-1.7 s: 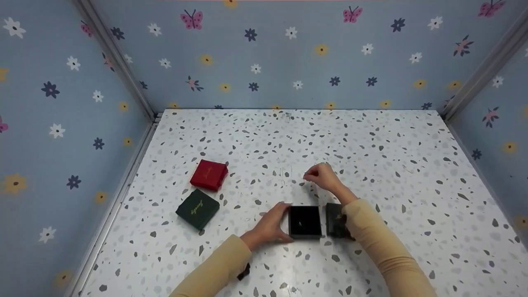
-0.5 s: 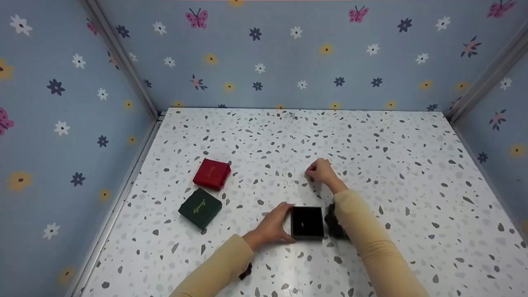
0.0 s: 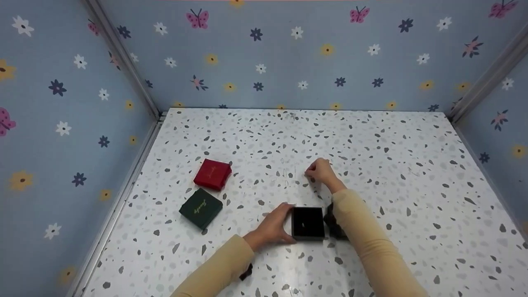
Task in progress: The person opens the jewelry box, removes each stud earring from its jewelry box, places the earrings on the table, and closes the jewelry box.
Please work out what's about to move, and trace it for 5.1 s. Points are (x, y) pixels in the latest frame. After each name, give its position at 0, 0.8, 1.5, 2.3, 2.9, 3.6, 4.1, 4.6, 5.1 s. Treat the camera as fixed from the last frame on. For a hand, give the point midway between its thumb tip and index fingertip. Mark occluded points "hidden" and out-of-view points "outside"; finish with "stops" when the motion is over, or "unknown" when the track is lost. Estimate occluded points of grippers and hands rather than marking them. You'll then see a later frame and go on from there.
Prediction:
right hand: (300, 170) (300, 169) (301, 165) (304, 171) (300, 183) (296, 203) (297, 213) (296, 219) (296, 222)

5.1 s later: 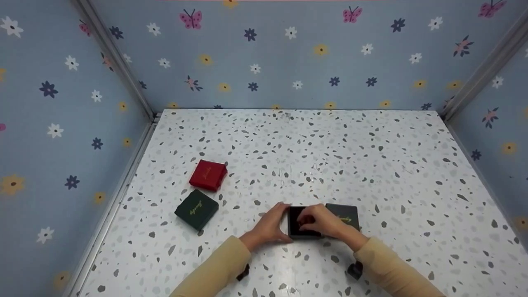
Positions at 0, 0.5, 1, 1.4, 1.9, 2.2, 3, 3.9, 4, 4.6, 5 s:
small stud earring: hidden hidden hidden hidden hidden hidden (300, 203) (301, 183) (302, 181) hidden hidden
right hand: (292, 221) (294, 220) (293, 219) (294, 219) (296, 216) (297, 213) (295, 197) (296, 178) stops

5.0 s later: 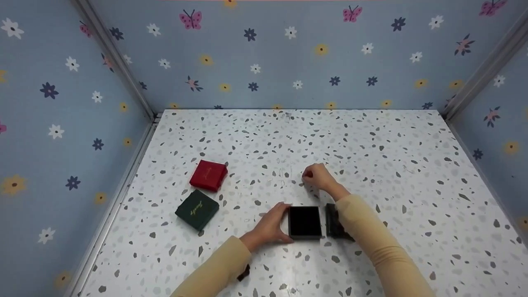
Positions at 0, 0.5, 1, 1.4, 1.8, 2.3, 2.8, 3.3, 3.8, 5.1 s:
right hand: (297, 174) (296, 175) (296, 174) (300, 174) (304, 178) (308, 189) (315, 200) (321, 210) (326, 216) (324, 215)

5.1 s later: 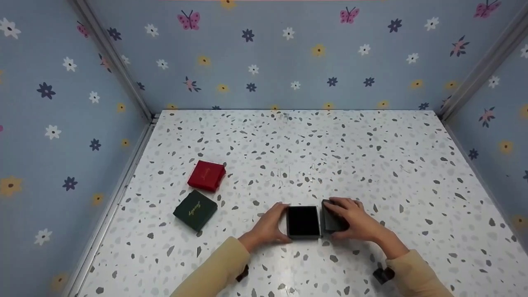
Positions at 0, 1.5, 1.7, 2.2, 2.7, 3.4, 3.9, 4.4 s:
dark green jewelry box lid with gold lettering: (337, 218) (308, 220) (306, 220) (301, 220) stops
right hand: (322, 215) (294, 219) (292, 219) (288, 219) (286, 219) (286, 220) (285, 221) (288, 218)

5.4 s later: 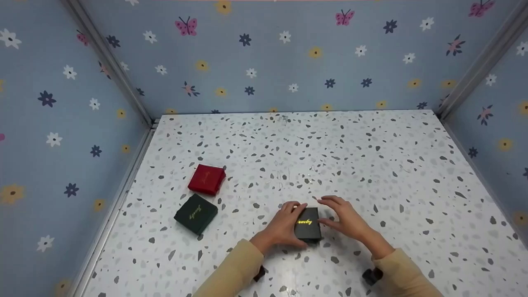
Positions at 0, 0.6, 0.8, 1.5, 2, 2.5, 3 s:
dark green jewelry box lid with gold lettering: (305, 223) (306, 224) (306, 224) (289, 215) (275, 204) (264, 194) (257, 189)
jewelry box base with black insert: (310, 240) (311, 241) (310, 241) (294, 232) (280, 220) (269, 209) (262, 203)
left hand: (301, 220) (300, 220) (300, 221) (283, 212) (271, 202) (259, 192) (252, 187)
right hand: (312, 207) (322, 205) (324, 204) (328, 198) (331, 190) (332, 181) (332, 172)

